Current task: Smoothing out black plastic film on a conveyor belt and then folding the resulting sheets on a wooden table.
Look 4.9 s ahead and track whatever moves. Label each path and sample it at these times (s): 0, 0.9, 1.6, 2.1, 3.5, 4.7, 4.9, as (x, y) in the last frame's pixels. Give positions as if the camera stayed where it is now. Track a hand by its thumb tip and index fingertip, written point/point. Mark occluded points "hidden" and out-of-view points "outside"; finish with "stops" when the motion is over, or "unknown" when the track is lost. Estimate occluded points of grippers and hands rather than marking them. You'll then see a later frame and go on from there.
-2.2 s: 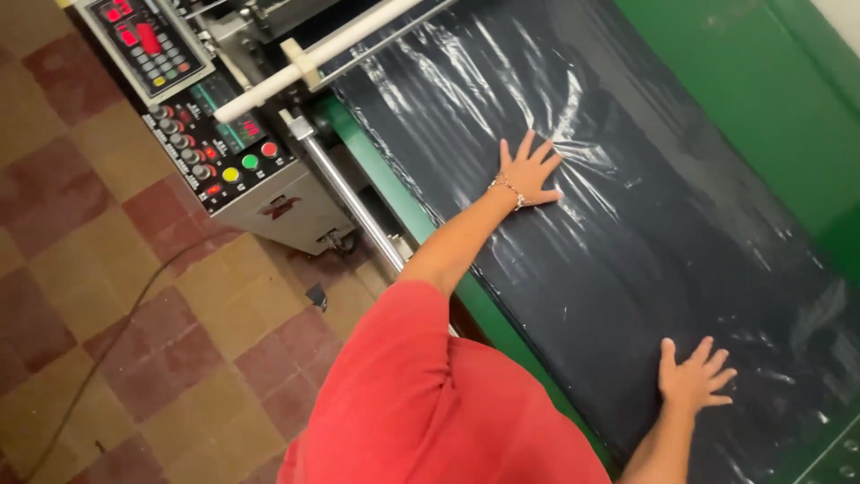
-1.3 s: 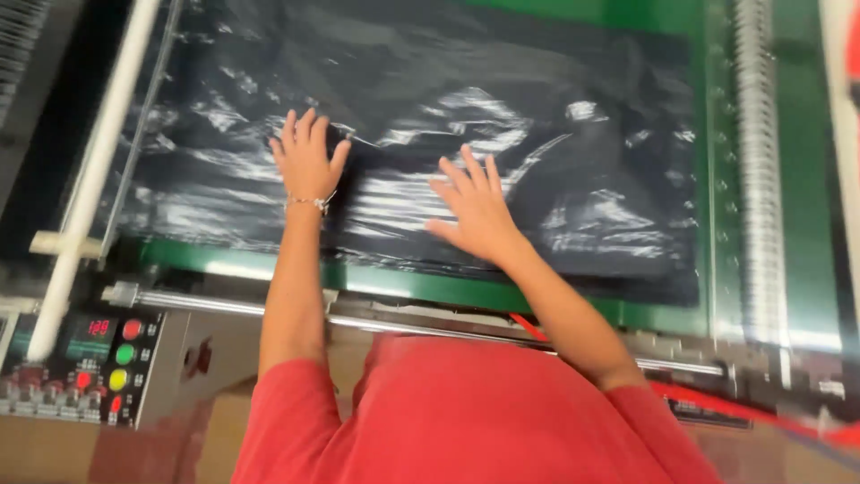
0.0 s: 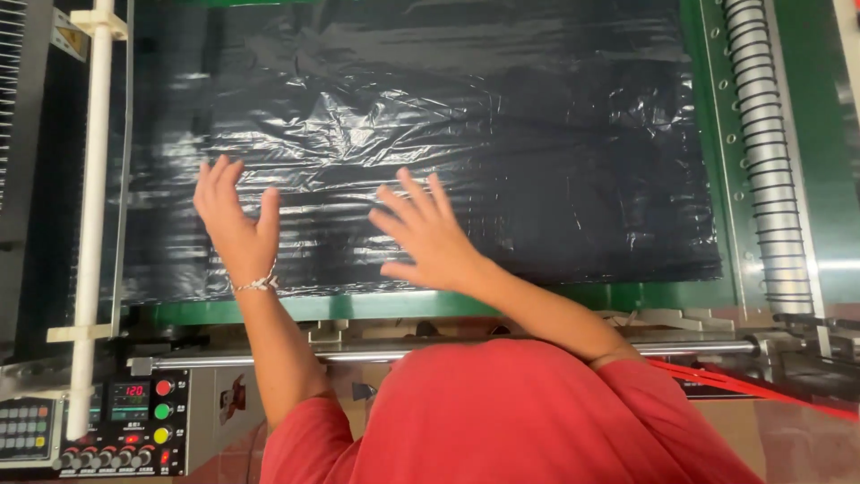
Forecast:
left hand: (274, 188)/(242, 163) (373, 185)/(346, 151) (342, 214)/(319, 185) (318, 166)/(293, 143) outside outside outside
right hand: (381, 275)/(371, 215) (598, 180)/(636, 159) (426, 239)/(436, 192) (345, 249)/(350, 189) outside outside outside

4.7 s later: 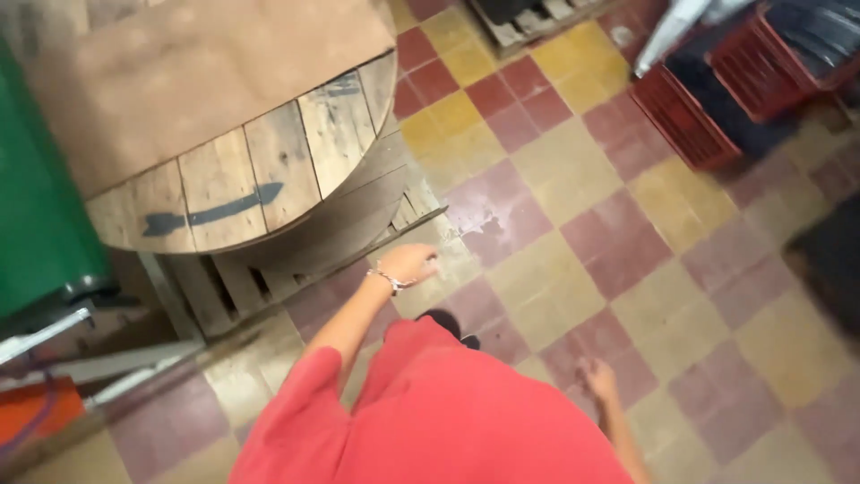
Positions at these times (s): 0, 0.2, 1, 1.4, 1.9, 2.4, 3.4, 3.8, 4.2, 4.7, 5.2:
left hand: (437, 268)/(436, 259) (412, 214)/(409, 209) (381, 39)/(372, 44) (427, 35)/(420, 47) (435, 52)/(429, 62) (331, 30)/(326, 38) (309, 11)/(326, 22) (261, 78)/(273, 79) (158, 110)/(180, 118) (110, 132)/(128, 131) (67, 128)/(95, 154)
right hand: (579, 358)/(578, 370) (594, 190)/(595, 187) (477, 23)/(468, 30) outside outside outside outside (221, 4)/(214, 14) outside/(218, 18) (214, 0)/(221, 16) outside

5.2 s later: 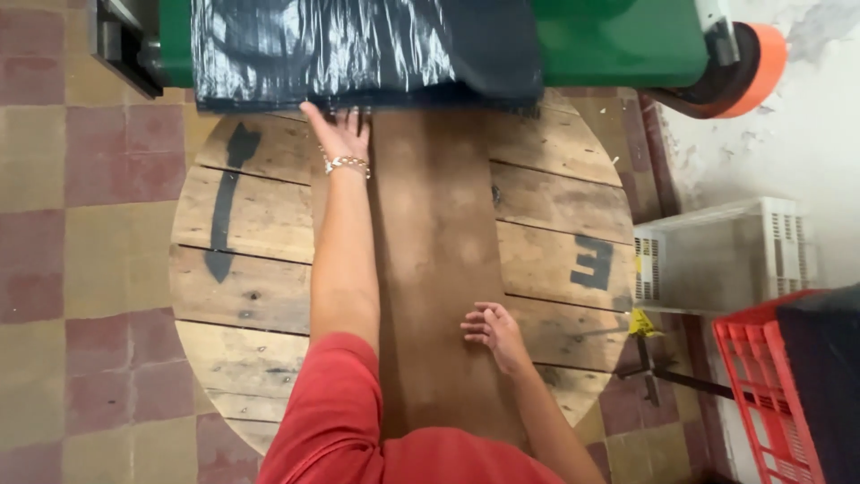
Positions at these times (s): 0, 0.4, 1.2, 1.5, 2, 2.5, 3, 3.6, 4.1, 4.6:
stack of black plastic sheets: (365, 47) (384, 140) (417, 466) (402, 330) (390, 325) (398, 329) (400, 319) (397, 302) (387, 373) (411, 403)
left hand: (300, 100)/(321, 111) (339, 224)/(338, 230) (107, 478)/(105, 473) (278, 392)/(232, 384) outside (319, 415)/(307, 406) (410, 355)/(405, 318) (404, 288)/(405, 278) (229, 320)/(286, 321) (254, 369)/(245, 355)
right hand: (487, 310)/(477, 304) (521, 306)/(528, 292) outside (546, 328)/(549, 320) (566, 387)/(570, 387) (513, 397)/(525, 374) (461, 225)/(467, 182) (457, 184)/(453, 163) (509, 372)/(507, 373) (536, 453)/(522, 441)

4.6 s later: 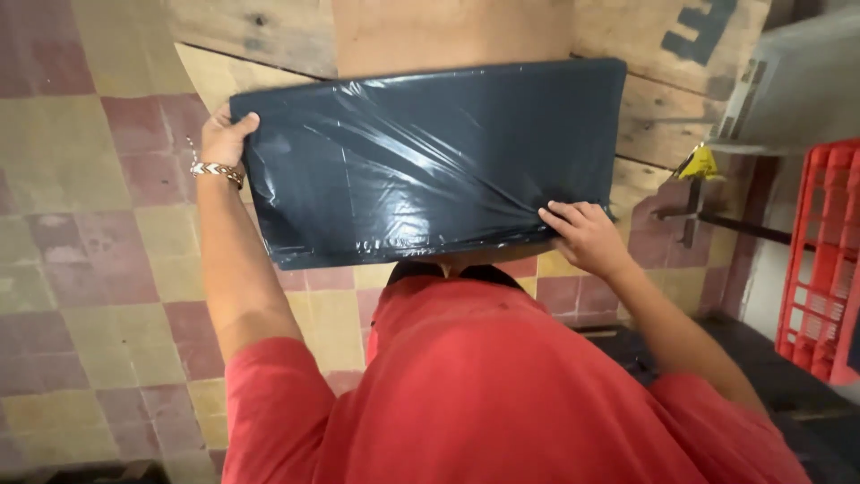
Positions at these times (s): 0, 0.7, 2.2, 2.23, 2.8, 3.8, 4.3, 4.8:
stack of black plastic sheets: (430, 164) (436, 121) (439, 137) (438, 138) (431, 132) (438, 94) (448, 96) (455, 146)
left hand: (263, 113)/(252, 99) (248, 45)/(224, 38) (373, 202)/(331, 150) (387, 223)/(355, 164) (455, 188)/(443, 172) (258, 99)/(249, 111) (301, 89)/(252, 23) (319, 140)/(282, 107)
right hand: (557, 224)/(544, 212) (579, 38)/(594, 10) (530, 201)/(544, 139) (525, 222)/(531, 159) (518, 211)/(513, 201) (614, 64)/(628, 55) (576, 72)/(587, 5) (604, 190)/(627, 172)

